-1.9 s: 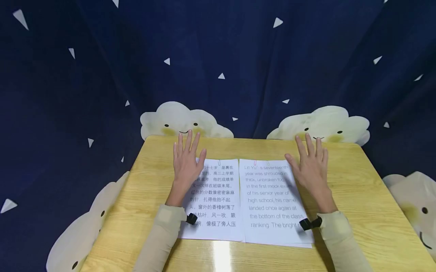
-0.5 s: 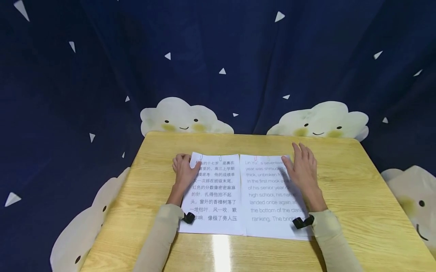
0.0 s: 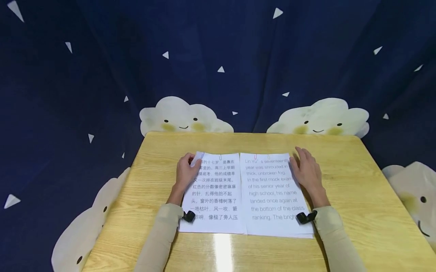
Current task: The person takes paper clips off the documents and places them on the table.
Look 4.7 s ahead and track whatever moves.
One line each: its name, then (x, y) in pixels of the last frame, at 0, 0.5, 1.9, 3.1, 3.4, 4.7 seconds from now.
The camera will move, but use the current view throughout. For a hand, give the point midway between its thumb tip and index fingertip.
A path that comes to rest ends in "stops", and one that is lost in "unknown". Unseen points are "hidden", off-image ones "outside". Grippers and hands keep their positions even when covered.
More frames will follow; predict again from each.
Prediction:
Chinese text document: (215, 191) (214, 189) (237, 197) (246, 197) (249, 198) (252, 198)
English text document: (275, 193) (275, 193) (295, 203) stops
green paper clip: (221, 156) (221, 153) (249, 155) (258, 155) (260, 156) (264, 156)
blue paper clip: (203, 155) (201, 153) (223, 152) (230, 152) (232, 153) (235, 152)
left hand: (200, 160) (201, 155) (224, 154) (231, 156) (233, 157) (236, 159)
right hand: (296, 152) (296, 149) (260, 151) (261, 154) (262, 154) (266, 154)

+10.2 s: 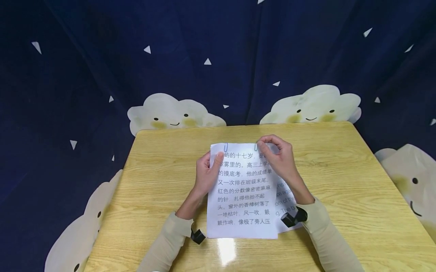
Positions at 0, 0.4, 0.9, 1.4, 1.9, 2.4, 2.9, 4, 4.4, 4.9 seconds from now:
Chinese text document: (243, 190) (245, 191) (244, 190) (245, 190) (244, 190) (245, 190) (245, 191) (243, 184) (244, 177) (245, 170)
green paper clip: (256, 147) (258, 146) (258, 145) (260, 143) (261, 141) (262, 141) (264, 141) (262, 139) (260, 133) (259, 127)
blue paper clip: (225, 147) (227, 148) (226, 148) (227, 148) (226, 148) (226, 147) (227, 148) (222, 142) (222, 136) (223, 131)
left hand: (226, 153) (227, 154) (227, 153) (227, 154) (227, 153) (227, 153) (227, 154) (224, 148) (224, 143) (227, 144)
right hand: (260, 143) (262, 144) (262, 142) (264, 140) (266, 139) (268, 139) (267, 138) (266, 135) (263, 129) (262, 123)

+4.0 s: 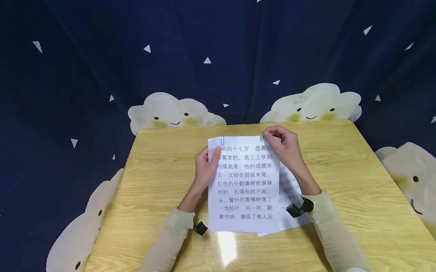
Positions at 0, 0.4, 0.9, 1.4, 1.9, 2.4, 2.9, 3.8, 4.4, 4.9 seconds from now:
Chinese text document: (243, 183) (244, 176) (244, 168) stops
green paper clip: (262, 138) (260, 131) (259, 125) (262, 124) (272, 125) (275, 126) (284, 127) (289, 129) (290, 139) (293, 141)
blue paper clip: (222, 141) (222, 134) (223, 130) (222, 130) stops
right hand: (266, 134) (263, 128) (262, 122) (266, 121) (276, 121) (278, 123) (286, 123) (291, 127) (293, 136) (295, 139)

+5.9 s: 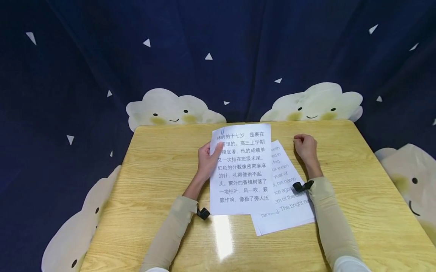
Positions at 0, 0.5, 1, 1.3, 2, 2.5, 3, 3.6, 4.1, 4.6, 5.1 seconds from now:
Chinese text document: (241, 168) (242, 168) (243, 169) (244, 170) (247, 172) (250, 174) (252, 176) (253, 177) (254, 178) (256, 180) (257, 183)
blue paper clip: (222, 131) (222, 131) (224, 131) (226, 131) (229, 133) (233, 133) (237, 135) (239, 136) (240, 136) (242, 137) (245, 140)
left hand: (225, 142) (225, 143) (226, 143) (228, 143) (231, 144) (234, 145) (237, 147) (239, 149) (240, 149) (242, 151) (245, 153)
right hand: (297, 138) (302, 132) (295, 121) (289, 121) (277, 124) (271, 129) (266, 131) (262, 133) (259, 134) (258, 135) (253, 137)

